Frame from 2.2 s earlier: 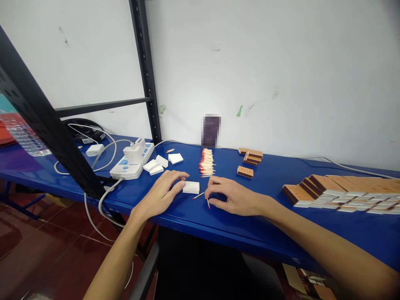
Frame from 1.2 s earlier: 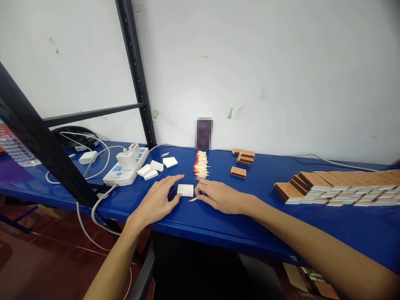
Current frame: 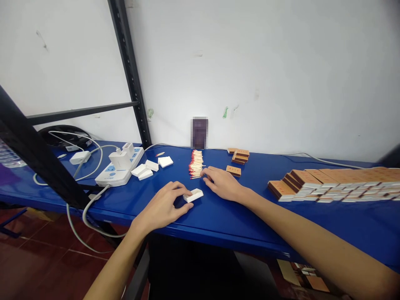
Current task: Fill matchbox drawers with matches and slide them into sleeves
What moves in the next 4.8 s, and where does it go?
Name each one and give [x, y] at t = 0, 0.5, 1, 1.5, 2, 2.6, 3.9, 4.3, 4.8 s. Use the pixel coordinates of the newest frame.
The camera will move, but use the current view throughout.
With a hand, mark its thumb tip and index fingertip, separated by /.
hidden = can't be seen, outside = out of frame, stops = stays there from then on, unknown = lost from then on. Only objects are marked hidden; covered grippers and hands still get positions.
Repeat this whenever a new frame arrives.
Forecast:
white matchbox drawer: [194, 195] [191, 196] [190, 194] [188, 192] [187, 193] [190, 192] [190, 194] [186, 192] [190, 193]
left hand: [192, 204]/[193, 197] [189, 201]/[192, 199] [188, 199]/[192, 184] [188, 198]/[190, 185] [187, 198]/[188, 183] [188, 198]/[192, 184] [189, 200]/[192, 185] [186, 197]/[185, 174] [188, 199]/[190, 183]
right hand: [205, 179]/[202, 179] [203, 179]/[201, 180] [203, 179]/[199, 177] [203, 179]/[204, 183] [202, 183]/[205, 186] [203, 173]/[201, 175] [199, 180]/[200, 183] [201, 178]/[201, 181] [198, 181]/[197, 183]

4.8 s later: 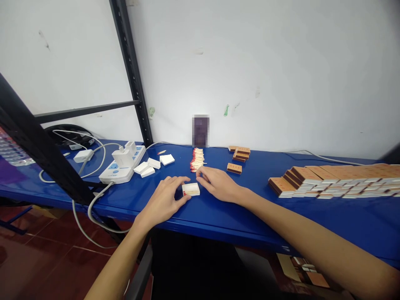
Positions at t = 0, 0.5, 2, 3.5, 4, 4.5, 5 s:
left hand: [189, 195]/[192, 180] [190, 195]/[192, 193] [189, 196]/[191, 178] [189, 195]/[191, 178] [185, 199]/[186, 193] [188, 199]/[184, 193] [188, 198]/[189, 190]
right hand: [199, 178]/[198, 180] [204, 173]/[200, 172] [198, 176]/[199, 179] [201, 181]/[200, 184] [186, 179]/[184, 180] [201, 178]/[201, 182] [199, 176]/[201, 182]

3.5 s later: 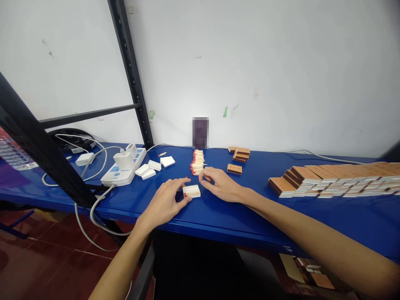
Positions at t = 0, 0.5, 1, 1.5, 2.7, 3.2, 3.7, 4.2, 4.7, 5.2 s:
red-tipped match: hidden hidden [197, 181] [199, 177] [192, 191] [192, 192] hidden hidden hidden hidden
left hand: [190, 197]/[192, 180] [186, 201]/[187, 195] [189, 200]/[185, 194] [189, 199]/[190, 191] [190, 200]/[193, 184] [191, 200]/[194, 186] [191, 198]/[195, 189] [189, 196]/[188, 174] [190, 197]/[192, 181] [190, 198]/[193, 180]
right hand: [202, 182]/[200, 185] [186, 181]/[185, 182] [201, 180]/[202, 184] [200, 178]/[202, 183] [196, 190]/[195, 192] [198, 187]/[197, 190] [205, 174]/[205, 176] [200, 184]/[201, 186] [205, 178]/[205, 180] [203, 178]/[204, 180]

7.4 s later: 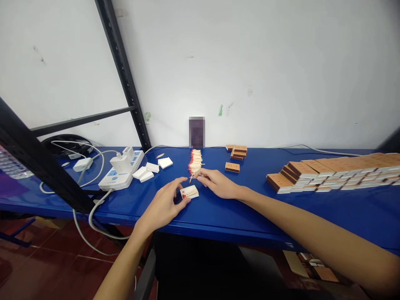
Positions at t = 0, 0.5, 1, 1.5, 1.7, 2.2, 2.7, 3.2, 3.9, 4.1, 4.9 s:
red-tipped match: [191, 178] [192, 180] [189, 191] hidden hidden hidden hidden hidden hidden hidden hidden
left hand: [188, 197]/[189, 179] [188, 198]/[190, 180] [189, 198]/[189, 180] [188, 198]/[190, 182] [189, 198]/[190, 182] [188, 198]/[190, 182] [189, 198]/[190, 182] [190, 198]/[195, 192] [190, 198]/[192, 184] [190, 199]/[192, 184] [188, 198]/[189, 179]
right hand: [198, 178]/[194, 181] [194, 180]/[194, 184] [192, 186]/[192, 190] [200, 179]/[201, 183] [199, 181]/[200, 182] [200, 178]/[201, 181] [199, 180]/[200, 182] [199, 180]/[200, 182] [200, 181]/[200, 183] [199, 181]/[201, 183] [202, 176]/[202, 178]

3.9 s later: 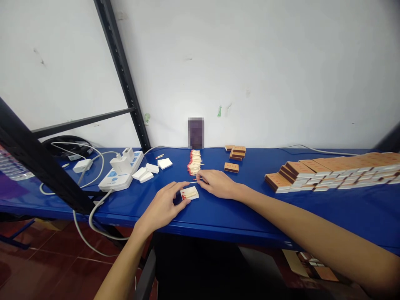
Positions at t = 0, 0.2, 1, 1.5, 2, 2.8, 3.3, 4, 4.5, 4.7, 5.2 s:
red-tipped match: hidden hidden hidden hidden hidden hidden hidden [197, 179] [190, 184] [191, 189] hidden
left hand: [189, 199]/[191, 184] [189, 199]/[191, 184] [187, 198]/[189, 179] [188, 196]/[188, 179] [188, 198]/[189, 179] [189, 198]/[187, 177] [188, 198]/[188, 178] stops
right hand: [199, 181]/[200, 183] [199, 181]/[200, 183] [202, 177]/[202, 179] [201, 178]/[202, 180] [197, 181]/[196, 181] [193, 186]/[195, 188] [203, 174]/[200, 173] [201, 175]/[202, 177] [197, 181]/[198, 184] [195, 187]/[196, 190] [202, 177]/[203, 181]

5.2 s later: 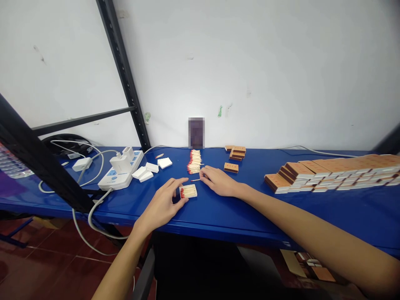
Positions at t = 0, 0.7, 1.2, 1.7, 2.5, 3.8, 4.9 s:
small bunch of red-tipped matches: hidden hidden [195, 171] [196, 176] [196, 176] [196, 178] [191, 188]
right hand: [202, 177]/[203, 181] [199, 178]/[197, 177] [200, 175]/[196, 173] [201, 176]/[198, 176] [201, 175]/[199, 175] [198, 182]/[197, 182] [196, 188]/[197, 191]

